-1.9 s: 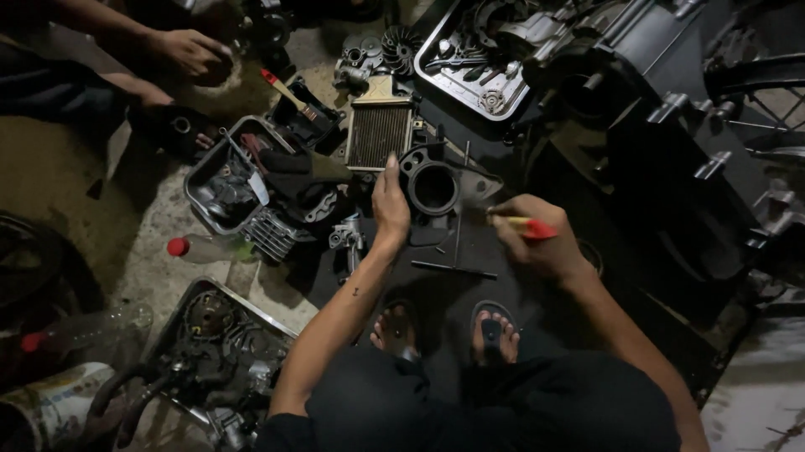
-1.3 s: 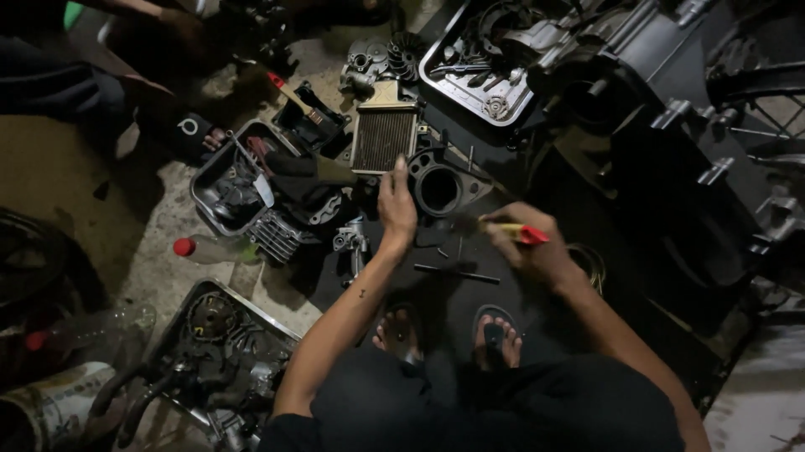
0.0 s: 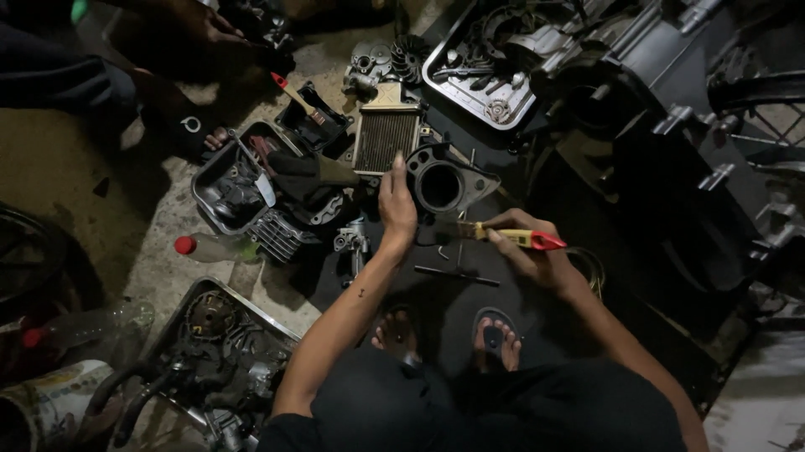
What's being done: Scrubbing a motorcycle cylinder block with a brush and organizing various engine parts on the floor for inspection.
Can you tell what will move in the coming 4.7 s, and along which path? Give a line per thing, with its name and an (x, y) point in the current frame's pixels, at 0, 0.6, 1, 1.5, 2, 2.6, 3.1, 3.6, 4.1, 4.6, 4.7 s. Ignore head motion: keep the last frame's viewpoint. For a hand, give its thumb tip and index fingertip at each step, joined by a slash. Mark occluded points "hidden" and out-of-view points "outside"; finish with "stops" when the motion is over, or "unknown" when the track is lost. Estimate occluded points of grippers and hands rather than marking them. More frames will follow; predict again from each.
right hand: (492, 234)/(485, 226) (502, 228)/(499, 218) (491, 236)/(486, 227) (486, 243)/(480, 237) (495, 235)/(487, 226) (498, 230)/(493, 222) (492, 237)/(485, 230) (491, 237)/(485, 230) (497, 233)/(489, 228) (496, 225)/(489, 218) (505, 224)/(500, 217)

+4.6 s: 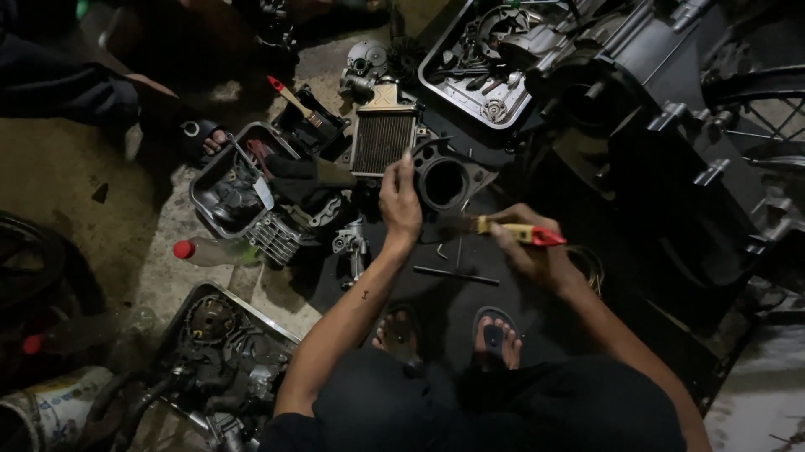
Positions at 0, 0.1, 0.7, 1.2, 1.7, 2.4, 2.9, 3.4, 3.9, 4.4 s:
yellow paintbrush with red tip: (498, 229) (510, 228) (514, 232) (501, 228) (499, 240) (509, 232) (505, 238) (505, 239) (511, 236) (515, 219)
right hand: (497, 226)/(491, 219) (507, 226)/(501, 219) (507, 227)/(500, 218) (498, 229)/(494, 223) (495, 238)/(488, 232) (505, 233)/(503, 224) (499, 236)/(493, 231) (492, 239)/(490, 232) (506, 233)/(500, 227) (516, 219)/(514, 208)

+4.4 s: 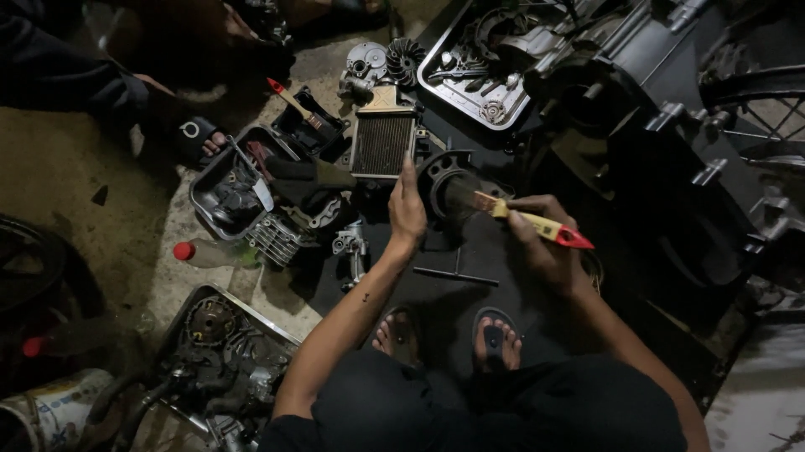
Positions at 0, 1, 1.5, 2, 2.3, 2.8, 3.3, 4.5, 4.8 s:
dark metal cylinder block: (453, 192) (460, 191) (422, 191) (432, 175) (438, 164) (451, 144) (464, 170) (463, 192) (463, 193)
yellow paintbrush with red tip: (513, 215) (508, 185) (454, 176) (388, 165) (340, 157) (534, 169) (510, 190) (477, 213) (479, 208)
left hand: (409, 161)/(411, 154) (424, 162)/(428, 163) (468, 188)/(462, 171) (444, 214)/(431, 190) (443, 212)/(421, 190) (403, 116)/(412, 103) (422, 140)/(428, 130) (435, 166)/(442, 153) (433, 171)/(447, 162)
right hand: (514, 215)/(512, 204) (490, 187)/(488, 165) unknown

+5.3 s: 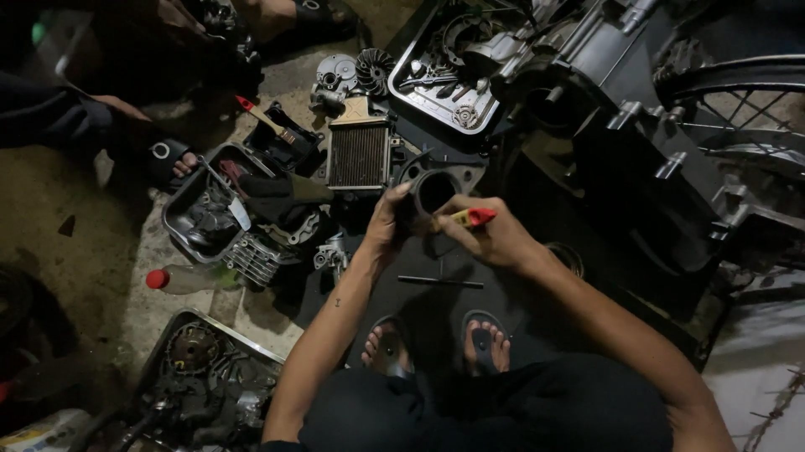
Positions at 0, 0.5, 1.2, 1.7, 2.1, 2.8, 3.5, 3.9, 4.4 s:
left hand: (402, 185)/(418, 184) (412, 174)/(404, 171) (412, 174)/(399, 173) (417, 174)/(406, 173) stops

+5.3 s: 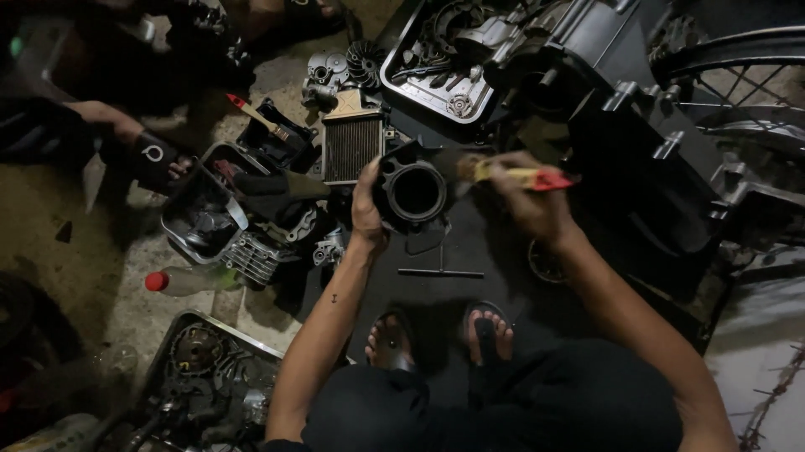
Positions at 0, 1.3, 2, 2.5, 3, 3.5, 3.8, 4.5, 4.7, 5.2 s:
dark metal cylinder block: (419, 190) (430, 204) (433, 210) (433, 207) (422, 200) (410, 188) (405, 184) (404, 183) (403, 187) (395, 193)
yellow paintbrush with red tip: (506, 175) (507, 175) (491, 186) (498, 180) (487, 189) (502, 173) (499, 174) (494, 170) (485, 183) (498, 179)
left hand: (371, 167)/(394, 159) (390, 170)/(401, 168) (401, 170)/(410, 167) (402, 174)/(416, 167) (390, 167)/(401, 165) (375, 166)/(381, 155) (366, 158)/(378, 157) (360, 159)/(370, 156) (355, 159)/(368, 157) (334, 166)/(355, 154)
right hand: (496, 167)/(493, 162) (490, 179)/(486, 169) (478, 185)/(474, 177) (486, 178)/(482, 172) (477, 182)/(477, 179) (490, 166)/(489, 163) (481, 172)/(476, 161) (478, 169)/(476, 164) (475, 180)/(472, 177) (491, 177)/(485, 176)

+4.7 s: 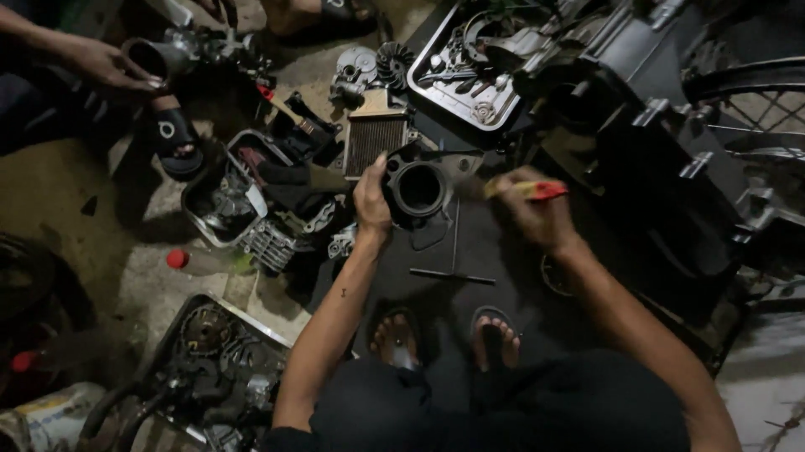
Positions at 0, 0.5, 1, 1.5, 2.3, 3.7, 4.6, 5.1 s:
dark metal cylinder block: (425, 187) (416, 193) (424, 207) (427, 215) (440, 219) (424, 186) stops
yellow paintbrush with red tip: (508, 188) (523, 185) (507, 202) (492, 206) (513, 188) (509, 192) (508, 195) (511, 202)
left hand: (380, 157)/(392, 155) (358, 162)/(379, 152) (394, 184)/(404, 159) (400, 169)/(415, 161) (410, 178)/(420, 163) (372, 152)/(377, 155) (375, 155)/(383, 152) (375, 150)/(385, 153)
right hand: (499, 185)/(495, 182) (515, 183)/(509, 181) (494, 207)/(484, 192) (487, 213)/(479, 201) (498, 197)/(493, 183) (497, 181)/(495, 190) (499, 187)/(496, 196) (505, 191)/(504, 197)

